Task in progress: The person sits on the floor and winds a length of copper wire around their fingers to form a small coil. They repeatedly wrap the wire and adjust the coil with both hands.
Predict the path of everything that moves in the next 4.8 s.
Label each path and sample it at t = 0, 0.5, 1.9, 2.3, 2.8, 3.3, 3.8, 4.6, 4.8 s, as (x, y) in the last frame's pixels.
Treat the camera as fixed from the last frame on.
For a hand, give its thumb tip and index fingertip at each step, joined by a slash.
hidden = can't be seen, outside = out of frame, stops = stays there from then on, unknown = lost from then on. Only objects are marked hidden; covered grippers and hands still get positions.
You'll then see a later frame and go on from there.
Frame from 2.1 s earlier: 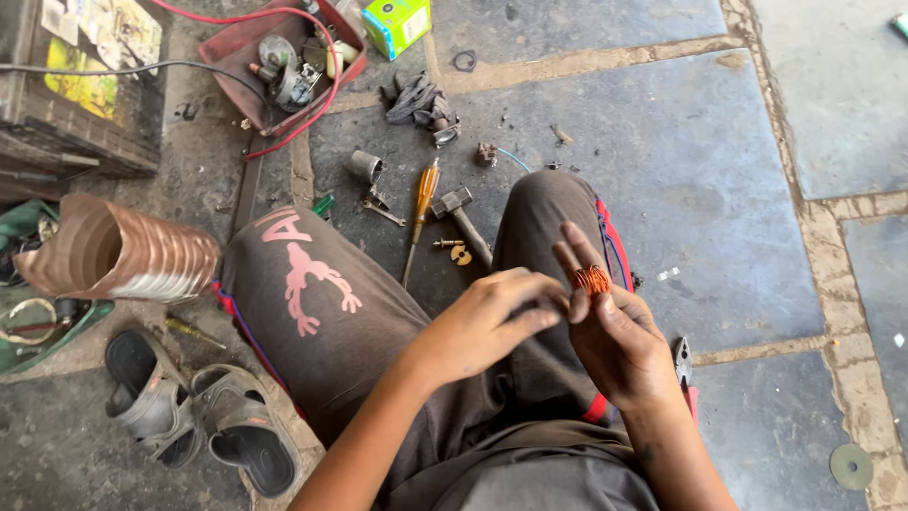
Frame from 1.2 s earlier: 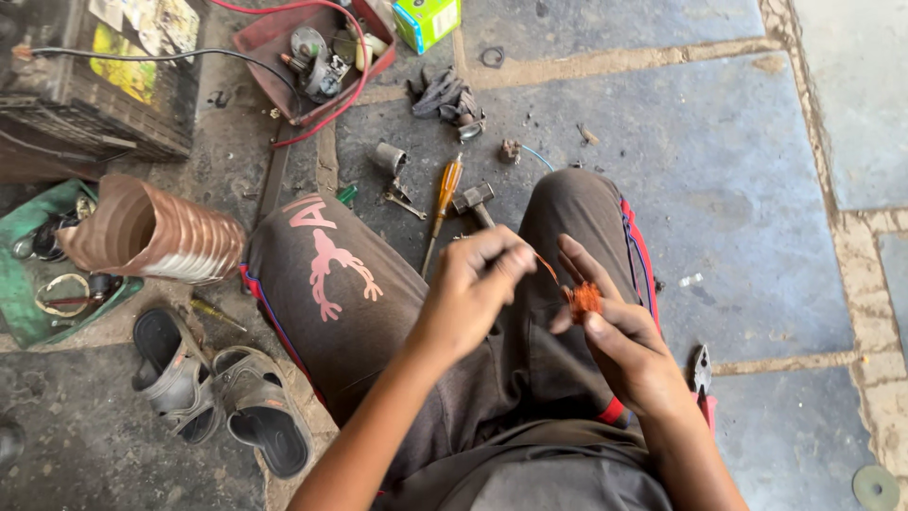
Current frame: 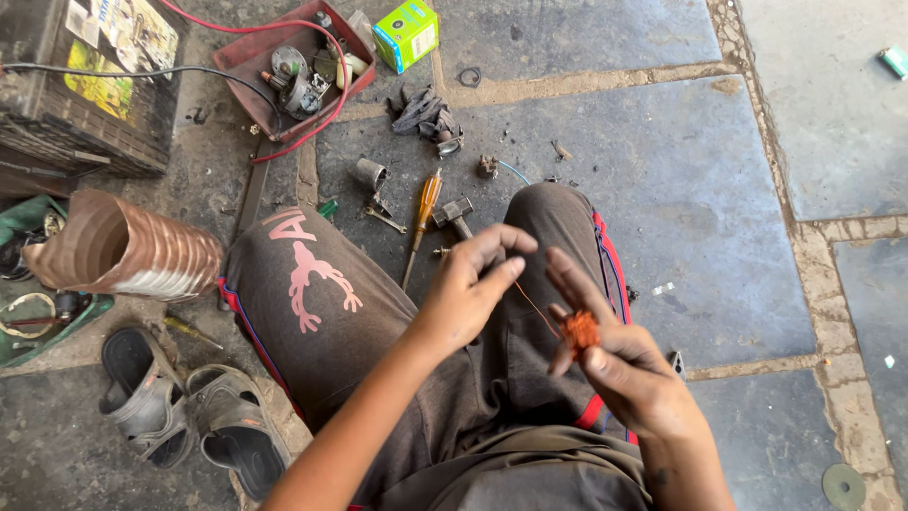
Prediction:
copper wire coil: (580, 331) (568, 324) (564, 346) (576, 327) (565, 387) (572, 342) (615, 332) (629, 310) (626, 308)
left hand: (522, 264)/(529, 252) (563, 297)/(574, 286) (551, 342)/(529, 343) (546, 380)/(546, 363) (530, 394)/(542, 400) (549, 340)/(539, 328) (557, 377)/(554, 370) (504, 310)/(482, 330) (513, 343)/(493, 354)
right hand: (601, 351)/(560, 370) (551, 346)/(546, 353) (547, 387)/(539, 372) (554, 372)/(533, 317) (578, 440)/(549, 431) (564, 384)/(544, 367) (595, 417)/(573, 323) (655, 351)/(604, 319) (659, 324)/(600, 306)

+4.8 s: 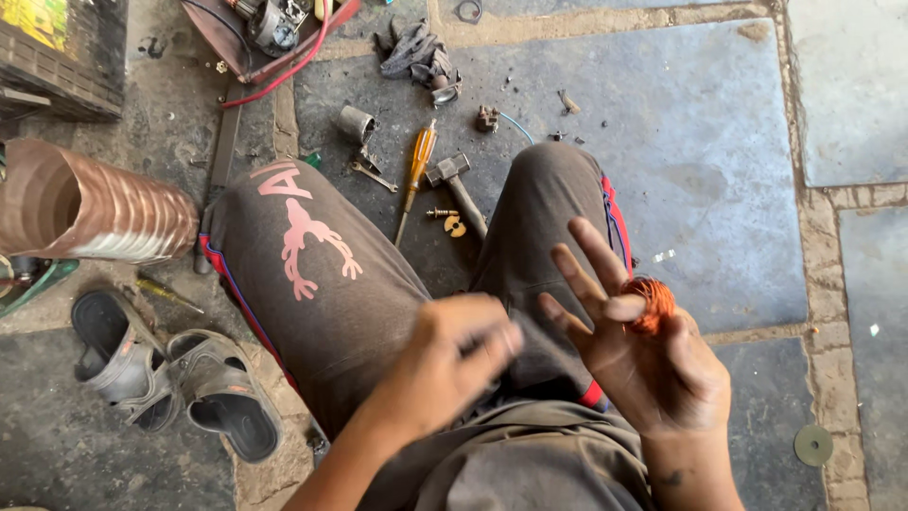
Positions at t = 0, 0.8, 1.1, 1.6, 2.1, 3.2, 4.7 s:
copper wire coil: (650, 304) (542, 370) (524, 345) (552, 320) (611, 309) (617, 353) (606, 390)
left hand: (520, 334)/(496, 343) (576, 168)/(566, 205) (611, 214)/(599, 243) (539, 283)/(462, 275) (489, 202)/(459, 148) (575, 362)/(575, 380) (596, 357)/(588, 370)
right hand: (688, 327)/(622, 302) (550, 407)/(509, 393) (526, 379)/(505, 362) (539, 354)/(512, 328) (614, 340)/(559, 325) (665, 391)/(593, 393) (625, 442)/(582, 435)

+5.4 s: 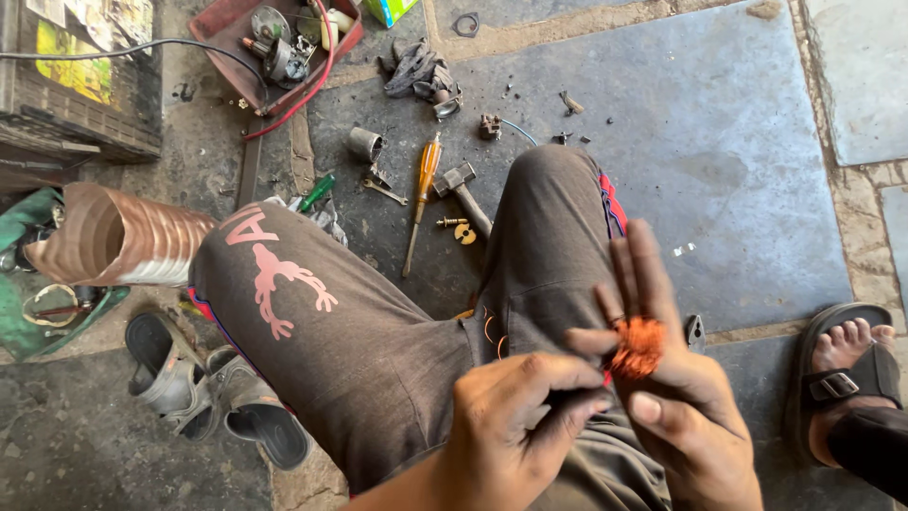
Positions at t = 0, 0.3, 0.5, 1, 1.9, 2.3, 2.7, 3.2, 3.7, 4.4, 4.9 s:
copper wire coil: (637, 346) (590, 339) (562, 352) (575, 329) (602, 280) (590, 202) (517, 340) (509, 324) (501, 278) (538, 208) (539, 329)
left hand: (604, 393)/(591, 377) (572, 393)/(572, 377) (530, 334)/(531, 336) (593, 358)/(578, 350) (599, 323)/(590, 313) (533, 289)/(530, 286) (486, 313)/(490, 299) (509, 268)/(484, 276) (486, 247)/(468, 258) (501, 272)/(505, 236) (509, 294)/(527, 296)
right hand: (639, 403)/(582, 343) (594, 383)/(533, 330) (568, 382)/(525, 354) (577, 366)/(540, 329) (600, 326)/(556, 289) (590, 251)/(529, 244) (533, 379)/(492, 370) (518, 360)/(533, 341) (505, 313)/(506, 302) (533, 236)/(500, 217) (554, 351)/(510, 361)

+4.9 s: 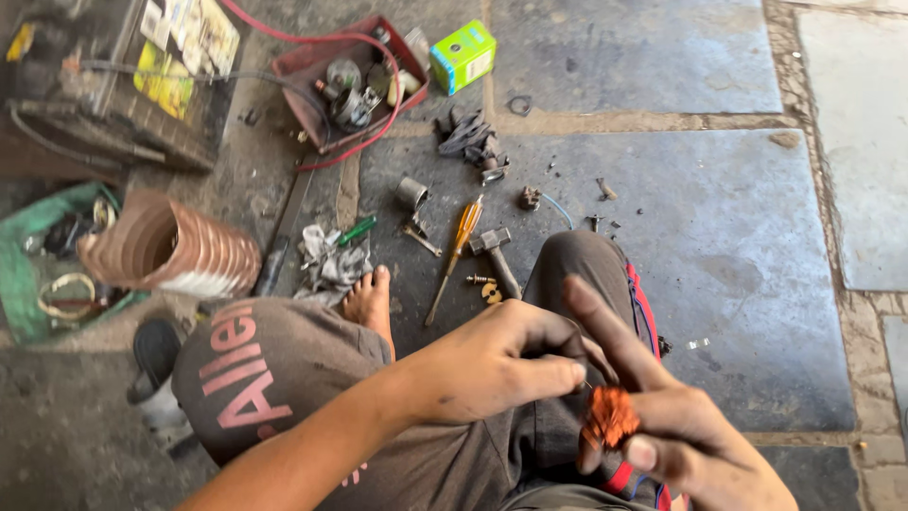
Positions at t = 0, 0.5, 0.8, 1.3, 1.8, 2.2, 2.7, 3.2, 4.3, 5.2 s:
copper wire coil: (610, 416) (586, 389) (607, 357) (610, 318) (624, 381) (604, 403) (582, 403) (568, 393) (597, 400) (680, 350)
left hand: (578, 376)/(590, 379) (564, 362)/(549, 367) (565, 356)/(556, 357) (589, 366)/(587, 356) (578, 369)/(596, 358) (572, 355)/(548, 367) (565, 328)/(561, 334) (561, 329)/(558, 335) (588, 377)/(569, 365) (595, 373)/(614, 362)
right hand: (642, 445)/(578, 443) (607, 418)/(607, 432) (611, 389)/(586, 370) (629, 347)/(568, 314) (657, 416)/(607, 426) (644, 439)/(615, 424) (596, 439)/(601, 438) (579, 429)/(557, 414) (584, 428)/(572, 414) (706, 390)/(645, 382)

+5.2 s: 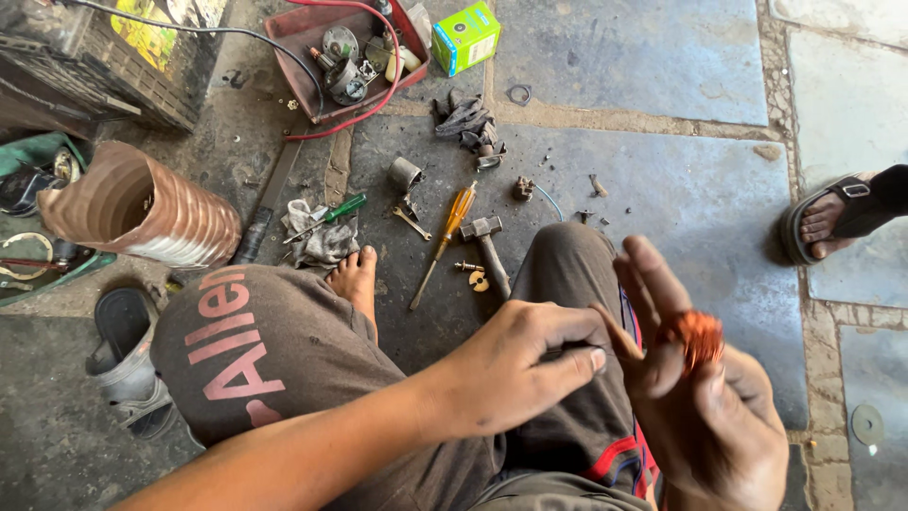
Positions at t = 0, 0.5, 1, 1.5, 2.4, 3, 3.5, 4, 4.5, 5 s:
copper wire coil: (694, 338) (605, 432) (634, 347) (574, 370) (622, 335) (665, 357) (596, 401) (603, 317) (638, 282) (626, 395)
left hand: (604, 358)/(622, 349) (589, 355)/(578, 355) (610, 375)/(601, 366) (591, 312)/(592, 313) (607, 370)/(603, 357) (616, 354)/(604, 383) (589, 345)/(567, 359) (601, 347)/(583, 347) (595, 361)/(589, 360) (584, 326)/(553, 358)
right hand: (721, 378)/(659, 368) (601, 472)/(576, 443) (615, 370)/(598, 352) (546, 375)/(551, 334) (610, 338)/(589, 294) (712, 389)/(640, 396) (581, 426)/(578, 395) (584, 346)/(575, 298) (648, 307)/(607, 288) (655, 434)/(600, 397)

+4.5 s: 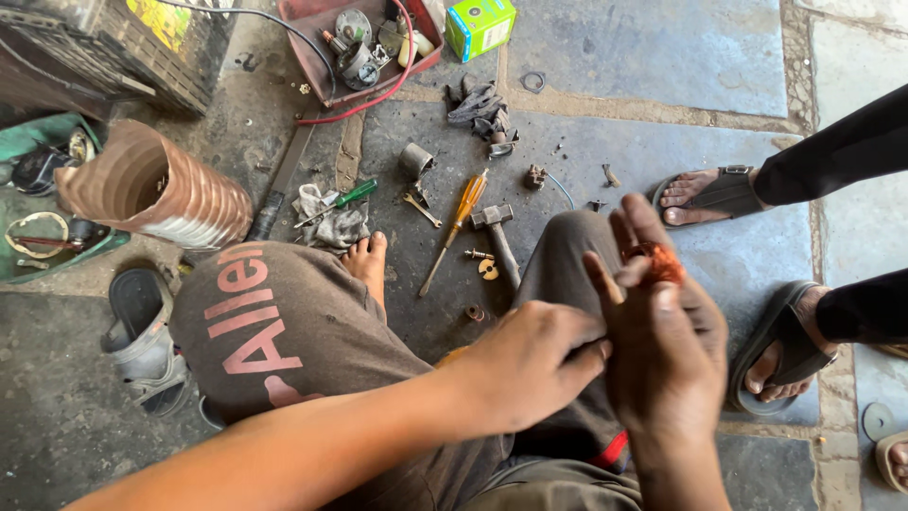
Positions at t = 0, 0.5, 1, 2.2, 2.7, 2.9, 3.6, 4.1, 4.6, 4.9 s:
copper wire coil: (657, 265) (641, 378) (616, 344) (640, 275) (634, 371) (620, 374) (608, 293) (602, 245) (648, 325) (626, 377)
left hand: (610, 345)/(603, 345) (600, 310)/(567, 341) (577, 291)/(571, 320) (602, 326)/(594, 320) (593, 334)/(584, 346) (586, 326)/(551, 333) (573, 315)/(564, 303) (586, 292)/(584, 276) (600, 309)/(573, 338) (593, 306)/(556, 326)
right hand: (669, 289)/(626, 270) (671, 416)/(615, 379) (607, 380)/(591, 330) (628, 294)/(601, 282) (649, 413)/(615, 419) (617, 412)/(598, 408) (574, 326)/(553, 284) (609, 257)/(573, 229) (692, 361)/(623, 368) (657, 421)/(603, 419)

